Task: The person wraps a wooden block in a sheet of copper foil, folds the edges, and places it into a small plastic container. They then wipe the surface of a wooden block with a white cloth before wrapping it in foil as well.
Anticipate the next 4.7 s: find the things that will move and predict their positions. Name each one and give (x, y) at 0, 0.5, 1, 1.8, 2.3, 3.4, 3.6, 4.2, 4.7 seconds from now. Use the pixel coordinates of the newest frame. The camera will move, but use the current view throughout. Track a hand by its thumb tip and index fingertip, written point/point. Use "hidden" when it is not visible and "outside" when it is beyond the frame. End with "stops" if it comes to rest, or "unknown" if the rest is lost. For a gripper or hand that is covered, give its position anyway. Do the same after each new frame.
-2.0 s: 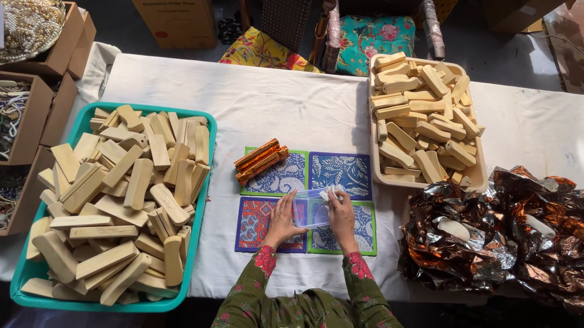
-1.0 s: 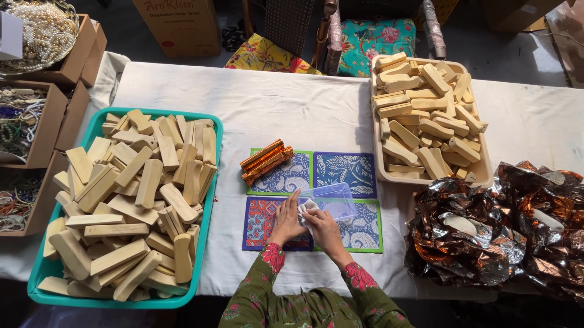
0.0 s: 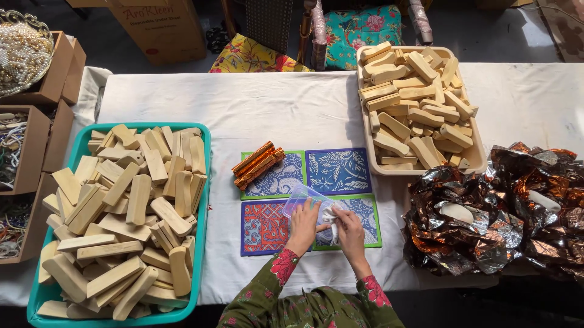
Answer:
clear plastic container with hinged lid: (311, 206) (318, 210) (320, 210) (328, 210) (311, 199) (317, 201) stops
white cloth: (331, 218) (313, 198) (339, 216) (330, 218) (312, 231) (297, 201) (306, 219) (313, 216) (319, 214)
left hand: (330, 228)/(319, 199) (310, 231)/(287, 196) (310, 231)/(298, 201) (307, 215)/(306, 206) (296, 185)/(285, 171) (306, 233)/(291, 201) (306, 233)/(291, 202) (304, 233)/(292, 204) (309, 233)/(292, 204)
right hand: (336, 219)/(333, 208) (316, 198)/(312, 192) (343, 216)/(341, 209) (334, 230)/(330, 221) (317, 233)/(314, 227) (299, 214)/(292, 205) (318, 225)/(310, 226) (301, 214)/(295, 210) (328, 217)/(322, 211)

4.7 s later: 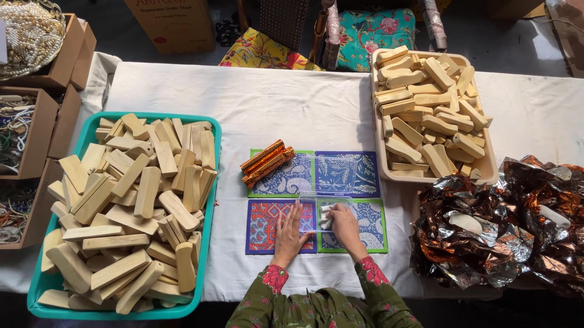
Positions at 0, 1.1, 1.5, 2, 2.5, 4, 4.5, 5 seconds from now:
white cloth: (326, 216) (302, 202) (315, 222) (321, 218) (326, 214) (392, 212) stops
copper foil-wrapped block: (269, 167) (269, 167) (269, 167) (269, 167) (269, 167) (277, 164) (280, 170) (316, 204)
left hand: (315, 235)/(299, 205) (310, 234)/(299, 206) (312, 234)/(299, 206) (311, 233)/(301, 207) (313, 233)/(302, 212) (278, 176)/(271, 164) (282, 177)/(272, 171) (315, 205)/(316, 201)
right hand: (335, 219)/(329, 213) (306, 210)/(305, 205) (322, 227)/(318, 228) (308, 216)/(302, 211) (333, 214)/(333, 208) (338, 219)/(338, 209) (328, 221)/(328, 217) (329, 208)/(324, 208)

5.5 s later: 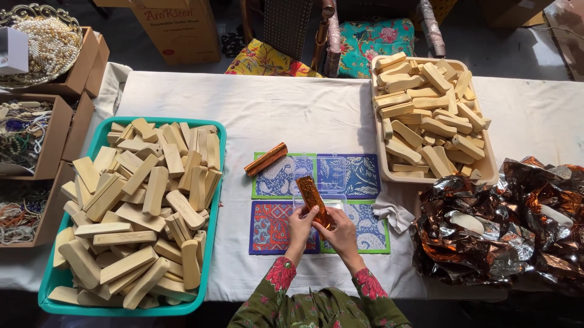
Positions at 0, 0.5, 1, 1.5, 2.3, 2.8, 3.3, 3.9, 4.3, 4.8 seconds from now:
copper foil-wrapped block: (314, 203) (328, 204) (320, 222) stops
copper foil-wrapped block: (266, 159) (266, 159) (266, 159) (266, 159) (266, 159) (266, 159) (266, 159) (265, 158) (268, 157) (305, 191)
left hand: (315, 208)/(313, 205) (310, 219)/(309, 209) (307, 227)/(302, 208) (305, 221)/(301, 214) (292, 221)/(302, 210) (297, 223)/(293, 222) (297, 222)/(294, 216) (272, 173)/(267, 162) (270, 162)/(263, 154) (302, 193)/(305, 188)
right hand: (317, 221)/(325, 207) (332, 219)/(339, 205) (330, 227)/(327, 217) (329, 219)/(325, 215) (341, 223)/(335, 212) (337, 225)/(338, 218) (338, 224)/(339, 221) (343, 221)/(343, 217) (349, 224)/(349, 219) (330, 206)/(330, 195)

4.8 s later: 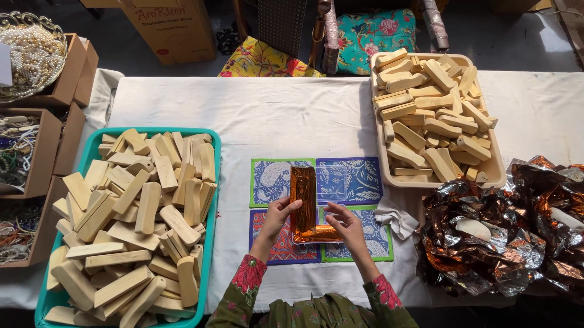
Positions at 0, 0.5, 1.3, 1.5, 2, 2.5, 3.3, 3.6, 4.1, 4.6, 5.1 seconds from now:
copper foil-wrapped block: (318, 234) (318, 234) (318, 234) (318, 234) (318, 234) (318, 234) (318, 234) (318, 234) (322, 231) (319, 228) (316, 216)
copper foil-wrapped block: (303, 199) (312, 204) (325, 230) (319, 224) (315, 218) (314, 216) (316, 213) (317, 213) (321, 214) (319, 212) (316, 199)
left hand: (300, 203)/(303, 197) (315, 218)/(305, 204) (311, 239)/(319, 220) (313, 235)/(313, 217) (305, 223)/(301, 213) (305, 223)/(299, 203) (299, 216)/(297, 209) (297, 218)/(293, 213) (285, 214)/(288, 211) (295, 221)/(287, 210) (297, 216)/(288, 200)
right hand: (329, 216)/(329, 203) (312, 217)/(317, 205) (334, 234)/(325, 223) (328, 226)/(322, 218) (319, 218)/(321, 210) (322, 220)/(319, 208) (336, 214)/(331, 202) (337, 213)/(340, 197) (349, 202)/(345, 191) (340, 223)/(346, 201) (337, 213)/(343, 197)

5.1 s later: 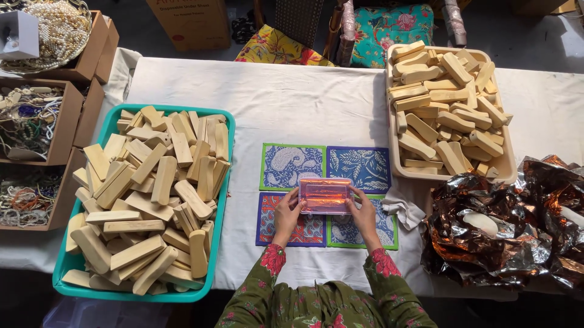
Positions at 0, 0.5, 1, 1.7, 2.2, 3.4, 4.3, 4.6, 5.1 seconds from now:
white cloth: (403, 210) (396, 205) (333, 191) (329, 197) (332, 193) (327, 194) (323, 176) (322, 196) (305, 201)
left hand: (306, 202)/(297, 187) (282, 208)/(284, 205) (300, 210)/(295, 201) (302, 209)/(297, 200) (302, 209)/(298, 200) (301, 208)/(296, 200) (302, 209)/(297, 200) (300, 210)/(295, 200) (292, 207)/(293, 203)
right hand: (345, 200)/(352, 185) (397, 215)/(404, 202) (318, 205)/(319, 186) (325, 195)/(320, 178) (332, 186)/(334, 167) (333, 213)/(323, 195) (322, 193)/(319, 175) (326, 216)/(315, 200) (311, 217)/(302, 208)

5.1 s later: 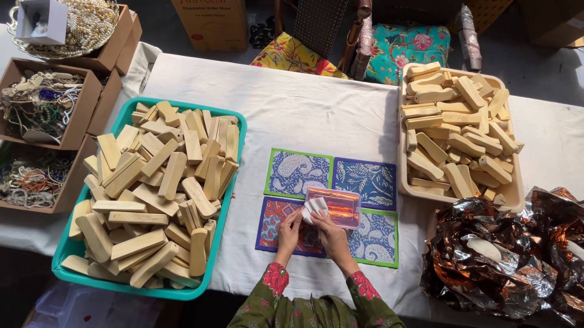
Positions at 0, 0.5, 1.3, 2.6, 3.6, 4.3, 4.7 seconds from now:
clear plastic container with hinged lid: (332, 207) (339, 206) (348, 196) (389, 91) stops
white cloth: (314, 210) (256, 221) (247, 228) (247, 228) (247, 228) (260, 218) (350, 227)
copper foil-wrapped block: (334, 213) (339, 211) (347, 202) (388, 96) (385, 94) (385, 94) hidden
copper foil-wrapped block: (334, 198) (340, 197) (348, 187) (389, 86) (387, 83) (387, 83) hidden
left hand: (301, 214)/(302, 210) (246, 223)/(250, 222) (324, 199)/(318, 193) (318, 183)/(317, 173) (289, 200)/(288, 190) (278, 221)/(269, 215) (341, 225)/(339, 219)
right hand: (319, 226)/(311, 216) (316, 226)/(315, 217) (367, 212)/(370, 209) (401, 103)/(400, 117) (355, 210)/(342, 215) (322, 229)/(312, 230) (377, 226)/(360, 214)

